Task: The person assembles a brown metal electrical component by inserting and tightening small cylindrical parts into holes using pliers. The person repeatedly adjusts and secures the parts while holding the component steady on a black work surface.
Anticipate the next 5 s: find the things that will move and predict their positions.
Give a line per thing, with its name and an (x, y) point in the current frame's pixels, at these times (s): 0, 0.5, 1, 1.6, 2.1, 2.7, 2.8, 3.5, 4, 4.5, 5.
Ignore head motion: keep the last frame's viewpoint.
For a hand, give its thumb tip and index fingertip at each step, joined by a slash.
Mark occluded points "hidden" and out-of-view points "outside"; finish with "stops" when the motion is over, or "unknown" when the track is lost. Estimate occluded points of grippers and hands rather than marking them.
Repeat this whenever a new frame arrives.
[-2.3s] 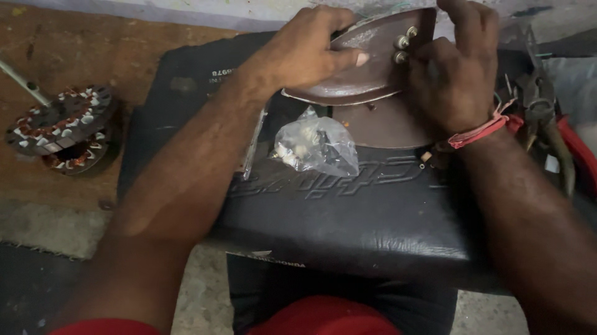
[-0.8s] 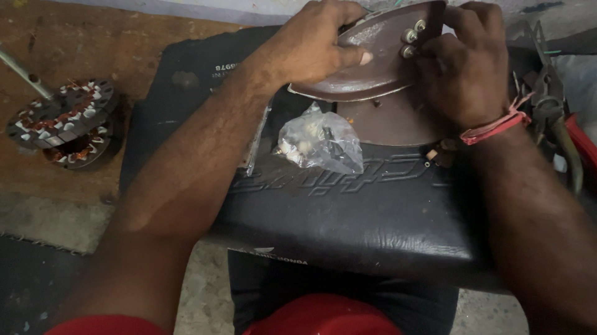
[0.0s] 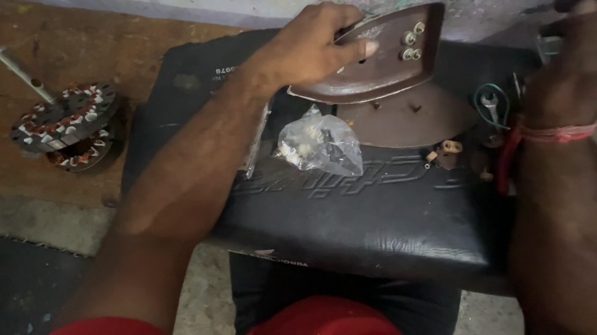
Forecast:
left hand: (370, 46)/(362, 34) (374, 33)/(352, 53) (370, 35)/(352, 51) (370, 41)/(353, 48) (373, 42)/(357, 46) (370, 43)/(357, 44) (370, 43)/(358, 43) (366, 41)/(353, 46) (373, 32)/(355, 49) stops
right hand: (574, 27)/(550, 17) (434, 73)/(441, 57) (427, 68)/(426, 56) (427, 65)/(427, 56) (425, 66)/(430, 49) (429, 70)/(434, 51) (429, 70)/(434, 51) (429, 73)/(438, 53) (431, 72)/(438, 55) (420, 154)/(414, 133) (431, 158)/(436, 143)

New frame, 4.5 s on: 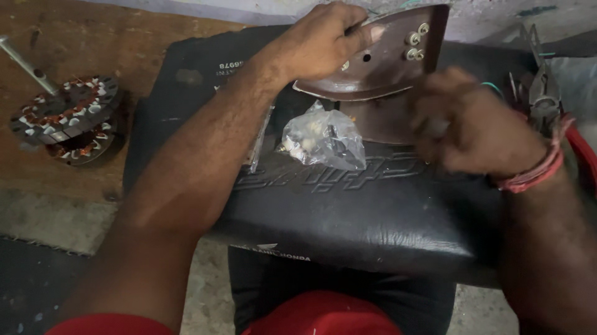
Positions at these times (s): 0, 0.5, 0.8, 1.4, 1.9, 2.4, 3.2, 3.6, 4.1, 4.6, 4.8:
right hand: (423, 150)/(416, 129) (432, 155)/(437, 139) (442, 153)/(438, 143) (433, 163)/(432, 153) (430, 61)/(438, 58) (441, 68)/(441, 57) (431, 70)/(432, 56) (435, 67)/(438, 56) (433, 67)/(431, 52) (429, 71)/(433, 53) (432, 67)/(431, 54)

